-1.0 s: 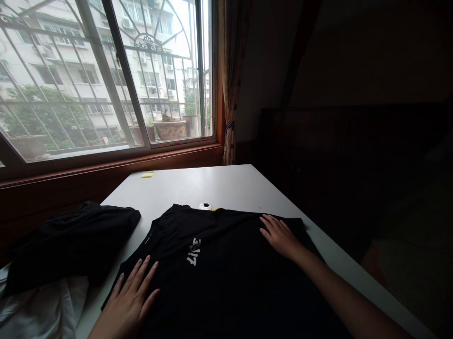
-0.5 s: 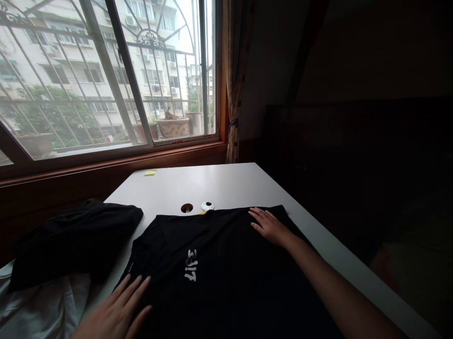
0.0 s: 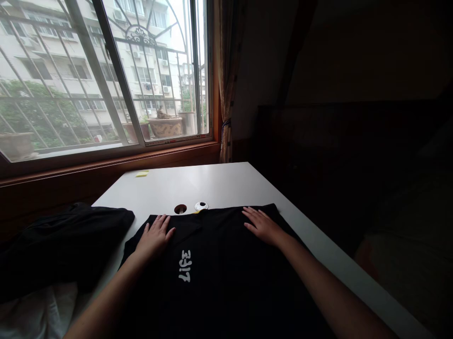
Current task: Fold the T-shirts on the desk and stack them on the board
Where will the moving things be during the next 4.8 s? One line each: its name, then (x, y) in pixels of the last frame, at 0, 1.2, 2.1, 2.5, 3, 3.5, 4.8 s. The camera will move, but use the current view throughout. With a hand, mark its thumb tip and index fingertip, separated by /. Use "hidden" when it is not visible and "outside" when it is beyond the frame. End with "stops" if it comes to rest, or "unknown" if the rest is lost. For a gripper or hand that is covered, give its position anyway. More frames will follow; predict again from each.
left hand: (173, 229)/(170, 218) (198, 233)/(199, 218) unknown

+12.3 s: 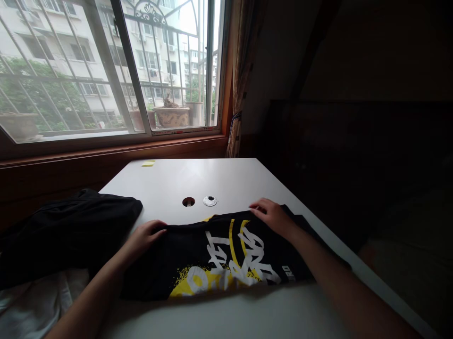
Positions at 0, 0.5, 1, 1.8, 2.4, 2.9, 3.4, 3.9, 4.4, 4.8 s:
black T-shirt with yellow and white print: (228, 255) (217, 271) (215, 272) (213, 268) (217, 265) (215, 261) (213, 261) (213, 263) (210, 271) (210, 271)
left hand: (167, 231)/(168, 229) (144, 264)/(148, 261) (142, 254)/(144, 256) (142, 253)/(145, 249) (210, 229)/(210, 224) (202, 220)/(203, 218) (201, 222)/(203, 217) (183, 297)/(196, 273) (148, 315)/(163, 283) (203, 292)/(215, 263)
right hand: (254, 210)/(251, 209) (199, 236)/(194, 234) (198, 229)/(199, 229) (259, 221)/(260, 217) (285, 206)/(285, 206) (272, 197)/(272, 190) (271, 203)/(273, 192) (295, 229)/(293, 212) (321, 251)/(307, 229) (272, 246)/(261, 231)

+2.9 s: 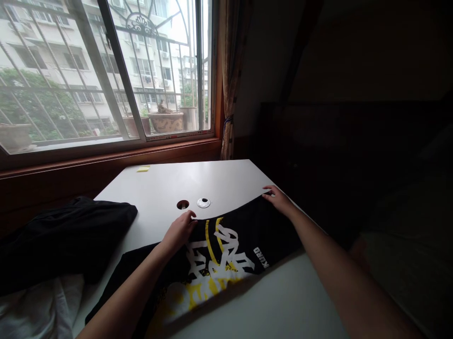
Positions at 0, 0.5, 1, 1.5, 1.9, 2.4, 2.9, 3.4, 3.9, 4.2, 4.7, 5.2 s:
black T-shirt with yellow and white print: (209, 260) (207, 260) (206, 262) (203, 269) stops
left hand: (196, 221)/(196, 219) (194, 223)/(197, 218) (177, 295)/(189, 272) (143, 315)/(158, 283) (195, 288)/(206, 261) (205, 251)/(205, 231) (156, 252)/(159, 238) (133, 256)/(131, 254) (125, 254)/(121, 251) (124, 255)/(123, 251) (184, 255)/(187, 235) (175, 259)/(177, 237)
right hand: (263, 195)/(263, 189) (262, 202)/(264, 191) (284, 225)/(282, 209) (307, 245)/(295, 224) (261, 242)/(251, 228) (248, 246)/(241, 227) (267, 217)/(262, 209) (265, 211)/(266, 211) (265, 205)/(266, 205) (262, 206)/(261, 204) (227, 224)/(223, 215) (246, 219)/(244, 207)

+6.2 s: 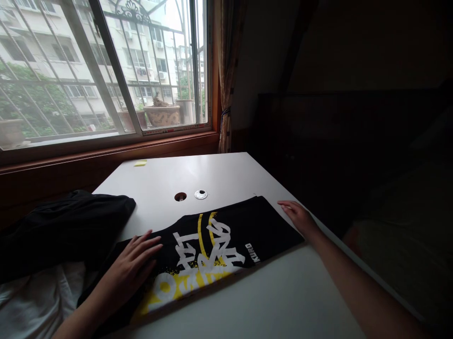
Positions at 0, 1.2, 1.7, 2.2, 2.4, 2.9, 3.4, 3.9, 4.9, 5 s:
black T-shirt with yellow and white print: (198, 254) (198, 255) (208, 271) (217, 247) (216, 240) (216, 239) (215, 240) (214, 242) stops
right hand: (285, 207)/(278, 203) (305, 244)/(294, 238) (353, 213)/(341, 210) (298, 194)/(299, 189) (287, 193)/(287, 187) (241, 270)/(232, 252) (242, 258)/(241, 258) (219, 283)/(212, 265) (216, 282)/(210, 282) (217, 284)/(211, 284)

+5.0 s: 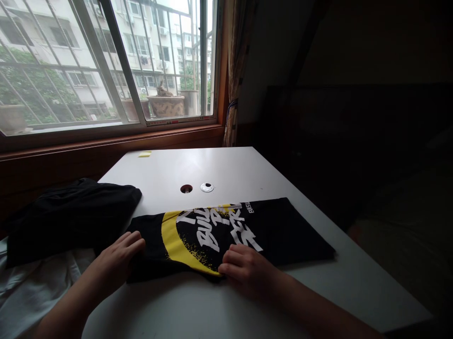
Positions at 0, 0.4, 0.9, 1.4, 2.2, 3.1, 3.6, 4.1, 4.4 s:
left hand: (136, 254)/(141, 259) (119, 246)/(129, 252) (188, 263)/(195, 239) (177, 252)/(179, 230) (178, 254)/(179, 231) (177, 254)/(178, 231) (178, 265)/(186, 241) (181, 267)/(186, 266) (181, 266)/(186, 265)
right hand: (227, 275)/(221, 275) (227, 280)/(218, 276) (221, 301)/(202, 275) (227, 322)/(202, 296) (225, 236)/(221, 217) (295, 203)/(294, 200) (306, 235)/(315, 237) (310, 225)/(314, 226) (313, 239)/(318, 238)

